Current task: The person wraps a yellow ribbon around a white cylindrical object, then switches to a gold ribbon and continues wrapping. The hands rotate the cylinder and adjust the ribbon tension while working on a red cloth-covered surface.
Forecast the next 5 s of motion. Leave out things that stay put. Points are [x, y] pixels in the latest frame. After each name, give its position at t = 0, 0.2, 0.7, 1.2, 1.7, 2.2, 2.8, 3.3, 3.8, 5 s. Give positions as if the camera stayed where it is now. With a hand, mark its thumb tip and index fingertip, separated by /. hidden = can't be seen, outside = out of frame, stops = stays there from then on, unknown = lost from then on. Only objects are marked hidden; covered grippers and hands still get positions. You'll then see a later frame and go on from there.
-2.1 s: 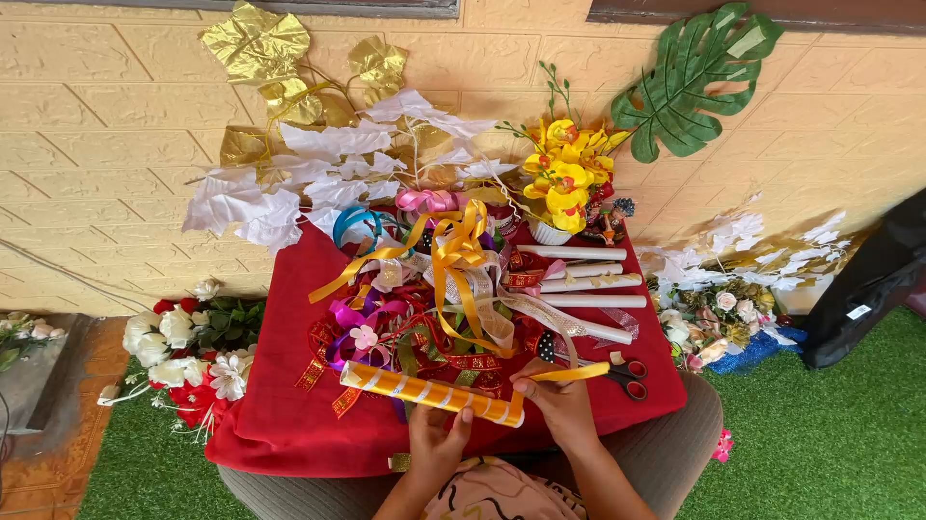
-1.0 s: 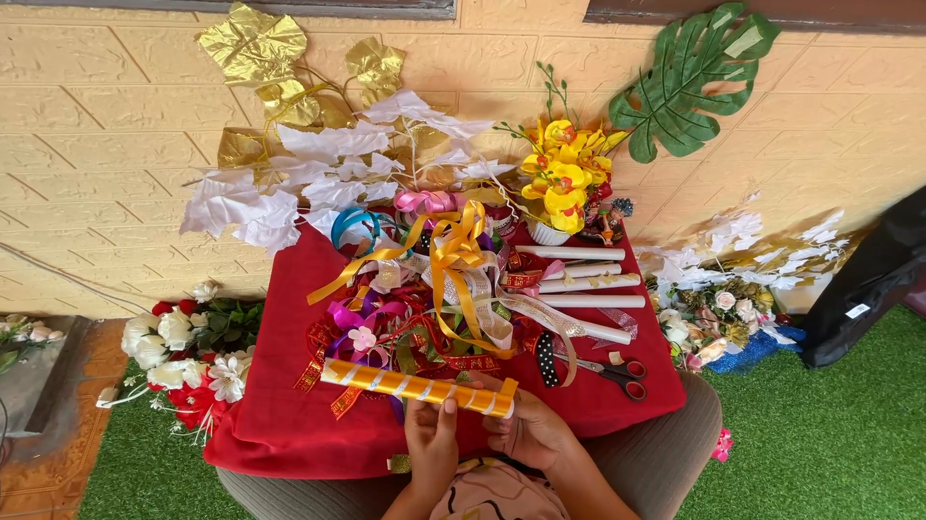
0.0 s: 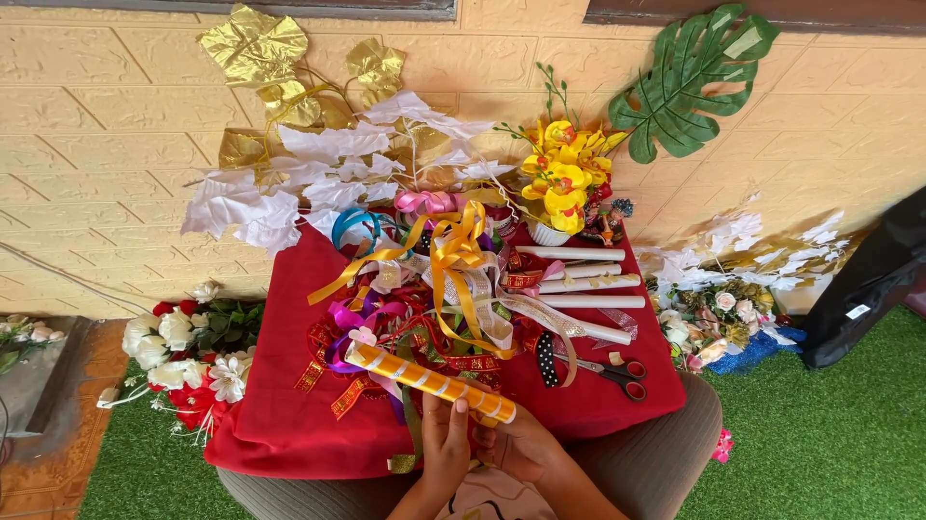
white paper tube with yellow spiral wrapping: [430, 383] [428, 380] [414, 369] [411, 370] [404, 369] [418, 369] [417, 369] [415, 370] [414, 369] [402, 370]
yellow satin ribbon: [450, 390] [448, 389] [433, 377] [432, 377] [424, 374] [436, 377] [436, 378] [434, 378] [433, 378] [422, 377]
left hand: [461, 398]/[467, 381] [458, 397]/[462, 377] [440, 386]/[439, 364] [439, 387]/[442, 369] [424, 382]/[428, 366] [427, 378]/[437, 371] [427, 380]/[433, 370] [428, 383]/[434, 370] [431, 385]/[434, 370] [428, 385]/[421, 367]
right hand: [480, 411]/[472, 402] [476, 411]/[472, 409] [507, 392]/[509, 372] [498, 403]/[491, 396] [501, 411]/[487, 400] [503, 402]/[497, 402] [492, 403]/[490, 399] [485, 400]/[479, 398] [502, 393]/[494, 384] [478, 408]/[467, 408]

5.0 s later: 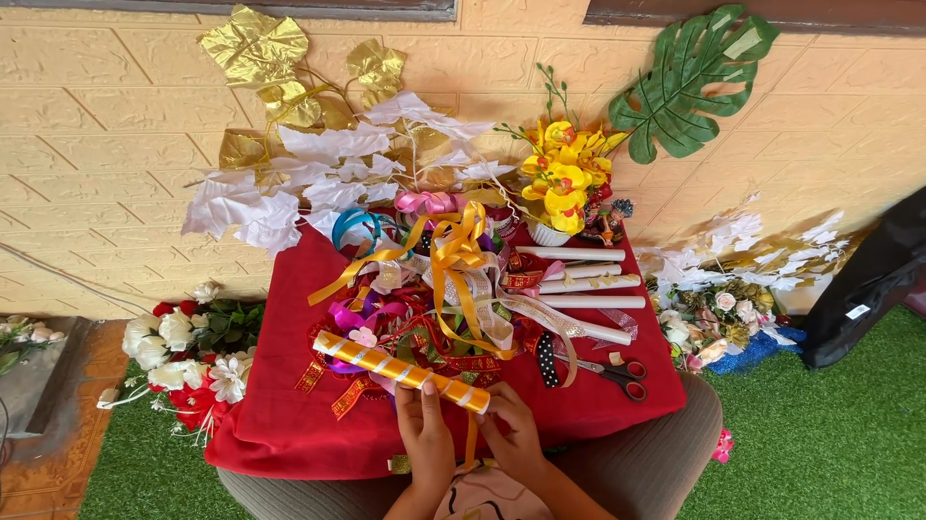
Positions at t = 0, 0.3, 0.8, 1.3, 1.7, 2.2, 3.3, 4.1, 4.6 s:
white paper tube with yellow spiral wrapping: [402, 371] [402, 371] [405, 367] [407, 366] [406, 366] [414, 370] [415, 372] [422, 377] [408, 375]
yellow satin ribbon: [422, 378] [422, 378] [424, 374] [426, 373] [425, 373] [432, 377] [434, 378] [441, 378] [429, 376]
left hand: [428, 387]/[421, 368] [428, 384]/[428, 374] [429, 380]/[432, 375] [431, 378]/[432, 374] [430, 379]/[431, 375] [440, 385]/[437, 382] [441, 386]/[438, 382] [441, 376]/[450, 375] [429, 375]/[433, 374]
right hand: [478, 410]/[467, 409] [472, 420]/[470, 425] [492, 427]/[476, 415] [481, 415]/[473, 411] [472, 421]/[469, 416] [480, 411]/[478, 412] [499, 423]/[485, 424] [476, 415]/[473, 413] [492, 426]/[488, 428]

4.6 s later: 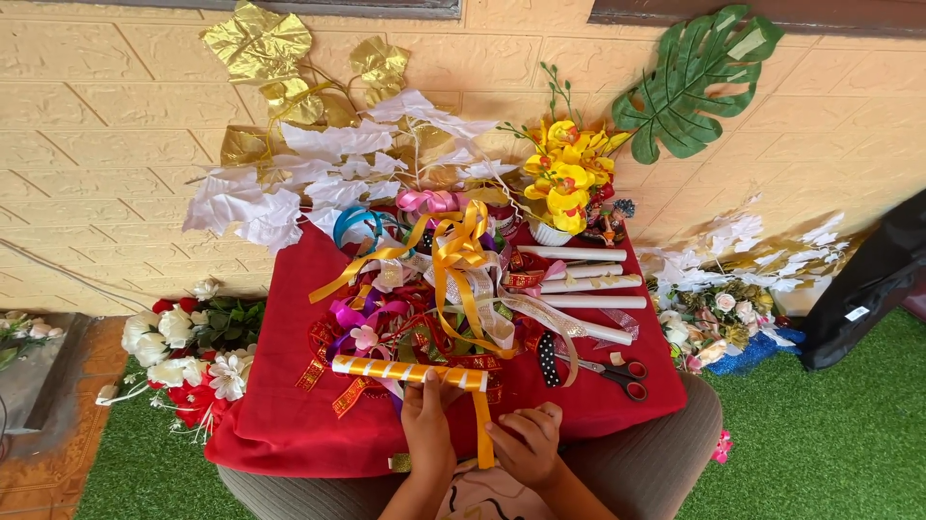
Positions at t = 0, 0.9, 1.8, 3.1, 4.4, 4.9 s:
white paper tube with yellow spiral wrapping: [409, 373] [423, 371] [440, 370] [459, 367] [454, 347] [435, 334]
yellow satin ribbon: [430, 374] [441, 377] [454, 379] [470, 380] [459, 361] [439, 351]
left hand: [430, 374]/[434, 372] [450, 384]/[447, 376] [468, 394]/[464, 373] [484, 403]/[478, 379] [472, 391]/[460, 367] [444, 372]/[439, 352]
right hand: [493, 425]/[489, 426] [510, 430]/[500, 418] [495, 411]/[498, 386] [497, 421]/[491, 394] [492, 424]/[485, 386] [555, 383]/[555, 357]

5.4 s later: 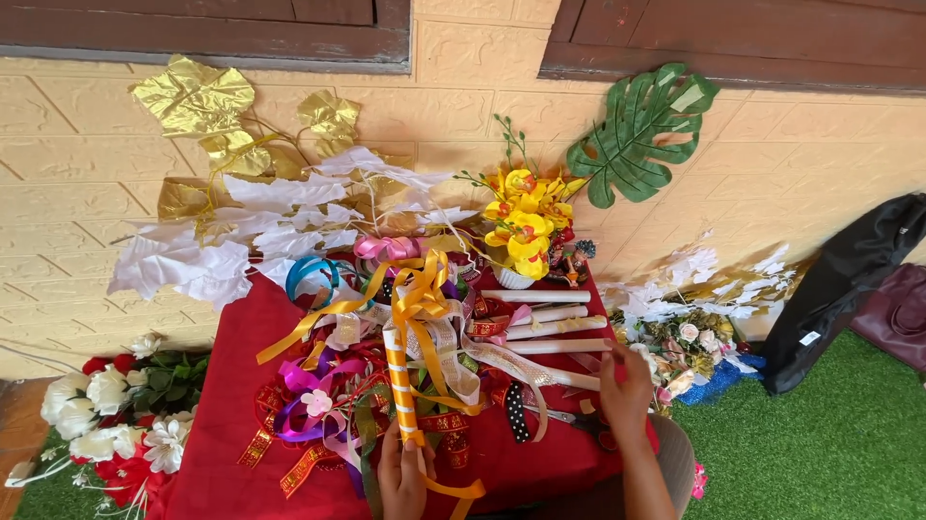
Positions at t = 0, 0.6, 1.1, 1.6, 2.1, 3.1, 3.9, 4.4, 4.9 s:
white paper tube with yellow spiral wrapping: [404, 393] [408, 390] [410, 392] [412, 393] [416, 397] [419, 398] [415, 397] [406, 397] [425, 397]
yellow satin ribbon: [407, 410] [410, 407] [412, 409] [414, 411] [418, 414] [419, 415] [416, 414] [408, 415] [427, 416]
small piece of beige tape: [599, 321] hidden hidden hidden [582, 319] hidden [519, 402] [436, 465] [458, 493]
left hand: [408, 437]/[407, 414] [412, 440]/[410, 414] [414, 441]/[415, 415] [418, 443]/[419, 418] [421, 444]/[418, 415] [422, 445]/[420, 417] [418, 446]/[418, 417] [411, 448]/[415, 422] [420, 459]/[432, 419]
right hand: [609, 356]/[607, 341] [584, 315]/[568, 317] [572, 317]/[569, 322] [568, 322]/[562, 309] [576, 316]/[566, 315] [571, 318]/[571, 321] [532, 400]/[527, 404] [444, 466]/[442, 466] [474, 493]/[472, 493]

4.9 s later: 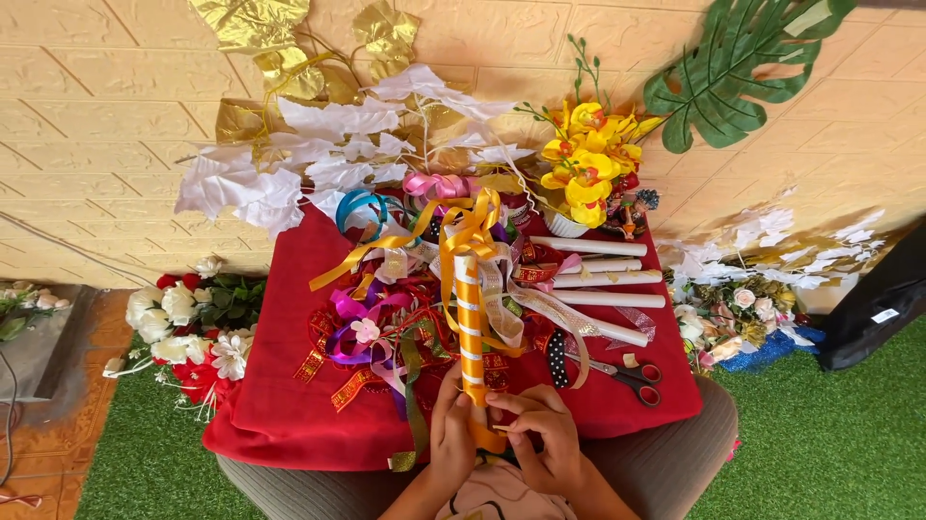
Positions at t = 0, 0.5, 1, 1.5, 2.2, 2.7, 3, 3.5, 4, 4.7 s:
white paper tube with yellow spiral wrapping: [470, 335] [487, 338] [480, 334] [476, 336] [483, 344] [483, 344] [487, 345] [507, 348] [500, 343] [495, 350]
yellow satin ribbon: [472, 354] [488, 358] [483, 353] [478, 355] [485, 362] [485, 362] [488, 363] [504, 365] [500, 360] [494, 368]
small piece of beige tape: [501, 428] [519, 438] [535, 419] [528, 427] [521, 431] [518, 434] [523, 438] [538, 414] [525, 423] [519, 425]
left hand: [463, 393]/[475, 357] [486, 400]/[491, 365] [476, 389]/[494, 368] [473, 390]/[492, 373] [484, 401]/[496, 368] [477, 397]/[488, 368] [483, 398]/[491, 367] [496, 407]/[490, 367] [490, 403]/[494, 367] [483, 397]/[499, 376]
right hand: [516, 429]/[514, 429] [535, 440]/[532, 440] [550, 420]/[546, 418] [543, 430]/[542, 428] [537, 433]/[532, 434] [536, 435]/[531, 436] [542, 440]/[536, 443] [552, 417]/[552, 415] [541, 426]/[538, 424] [534, 428]/[530, 428]

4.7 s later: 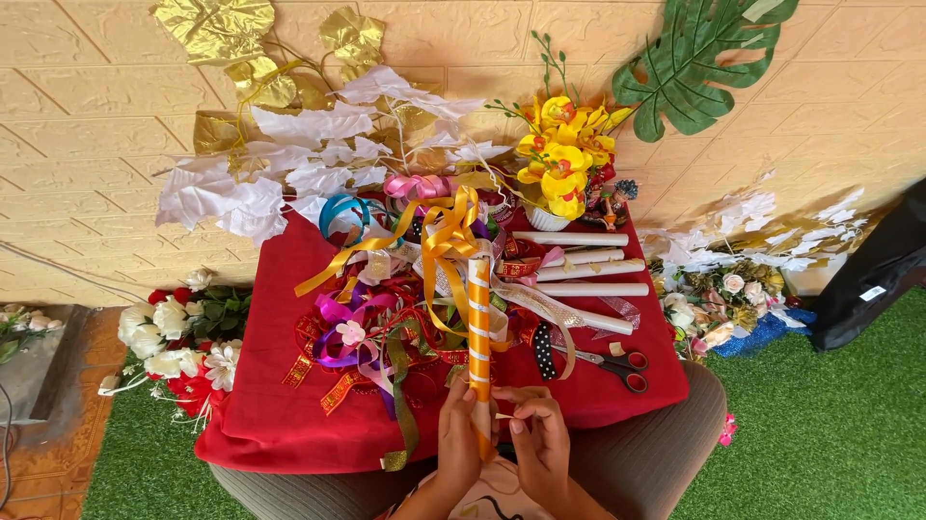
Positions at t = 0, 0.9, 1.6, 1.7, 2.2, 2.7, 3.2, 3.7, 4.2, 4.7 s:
small piece of beige tape: [503, 416] [505, 417] [515, 425] [511, 431] [509, 424] [512, 423] [513, 421] [494, 400] [491, 397] [487, 397]
left hand: [470, 391]/[486, 369] [471, 394]/[488, 368] [478, 392]/[497, 391] [478, 392]/[497, 383] [479, 395]/[495, 377] [485, 394]/[498, 396] [482, 392]/[489, 367] [486, 395]/[479, 356] stops
right hand: [518, 418]/[515, 418] [519, 419]/[516, 420] [529, 428]/[526, 428] [524, 434]/[521, 432] [523, 429]/[519, 428] [524, 427]/[521, 426] [526, 422]/[524, 422] [506, 400]/[505, 399] [502, 398]/[501, 397] [497, 396]/[496, 396]

